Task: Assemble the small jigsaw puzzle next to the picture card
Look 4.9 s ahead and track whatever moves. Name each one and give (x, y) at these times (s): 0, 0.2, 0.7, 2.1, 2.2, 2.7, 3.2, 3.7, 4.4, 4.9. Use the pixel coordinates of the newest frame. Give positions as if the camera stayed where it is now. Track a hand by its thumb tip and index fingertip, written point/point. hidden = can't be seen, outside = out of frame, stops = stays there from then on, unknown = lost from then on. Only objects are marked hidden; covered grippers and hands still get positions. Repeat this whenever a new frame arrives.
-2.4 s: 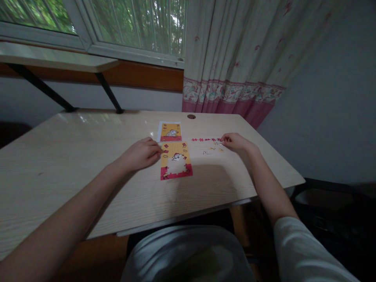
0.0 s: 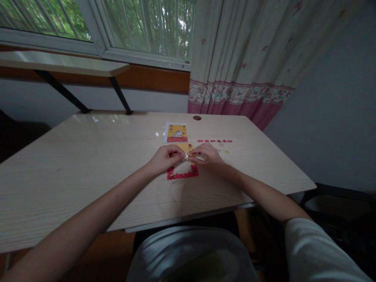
left hand: (185, 155)/(185, 158) (182, 152)/(183, 154) (175, 156)/(179, 157) (185, 158)/(185, 155) (186, 159)/(185, 154) (188, 155)/(186, 152) (189, 157)/(185, 154) (187, 157)/(184, 155) (187, 154)/(184, 152) (187, 158)/(185, 158)

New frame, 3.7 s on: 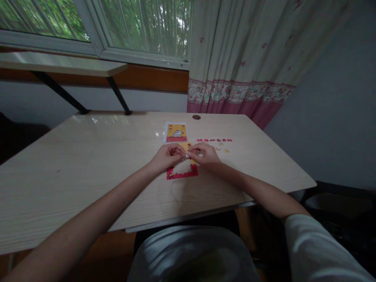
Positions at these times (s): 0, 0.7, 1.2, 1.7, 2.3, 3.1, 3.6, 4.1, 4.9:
small white and yellow jigsaw piece: (187, 154) (188, 151) (187, 154) (187, 155) (185, 162) (185, 171) (190, 159) stops
left hand: (187, 157)/(184, 154) (186, 154)/(183, 151) (187, 157)/(184, 158) (183, 154)/(182, 156) (183, 162)/(181, 165) (176, 152)/(178, 154) (175, 155)/(177, 156) (174, 156)/(179, 156) (176, 160)/(187, 160)
right hand: (187, 154)/(188, 153) (189, 153)/(190, 150) (187, 157)/(186, 150) (188, 156)/(188, 152) (187, 165)/(186, 161) (188, 175)/(187, 172) (190, 161)/(191, 157) (189, 161)/(189, 158) (204, 144)/(203, 144)

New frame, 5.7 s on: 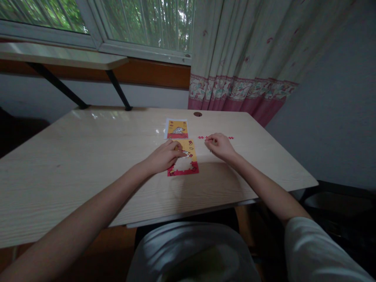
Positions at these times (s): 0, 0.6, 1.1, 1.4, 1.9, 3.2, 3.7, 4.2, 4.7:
small white jigsaw piece with dark lines: (212, 150) (212, 150) (212, 150) (212, 150) (212, 151) (204, 149) (189, 153) (187, 150) (186, 149)
left hand: (178, 155)/(188, 156) (170, 149)/(176, 146) (169, 153)/(170, 146) (170, 153)/(170, 146) (170, 153)/(171, 146) (173, 151)/(175, 148) (185, 153)/(185, 155) (185, 151)/(185, 153) (183, 150)/(183, 152)
right hand: (207, 141)/(205, 142) (225, 137)/(223, 138) (229, 138)/(228, 140) (226, 140)/(225, 142) (213, 153)/(211, 151) (204, 149)/(204, 149) (189, 153)/(191, 151) (187, 152)/(186, 148) (188, 150)/(188, 149)

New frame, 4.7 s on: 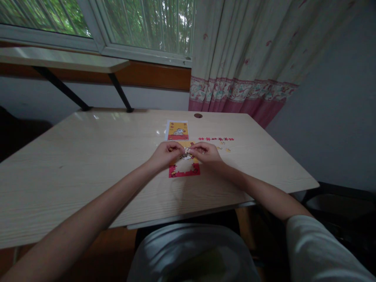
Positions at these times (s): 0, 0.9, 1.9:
small white jigsaw piece with dark lines: (187, 150) (186, 154) (184, 161)
left hand: (184, 151)/(184, 153) (183, 153)/(184, 155) (168, 149)/(172, 149)
right hand: (189, 151)/(188, 150) (187, 157)/(187, 153) (186, 164)/(187, 161)

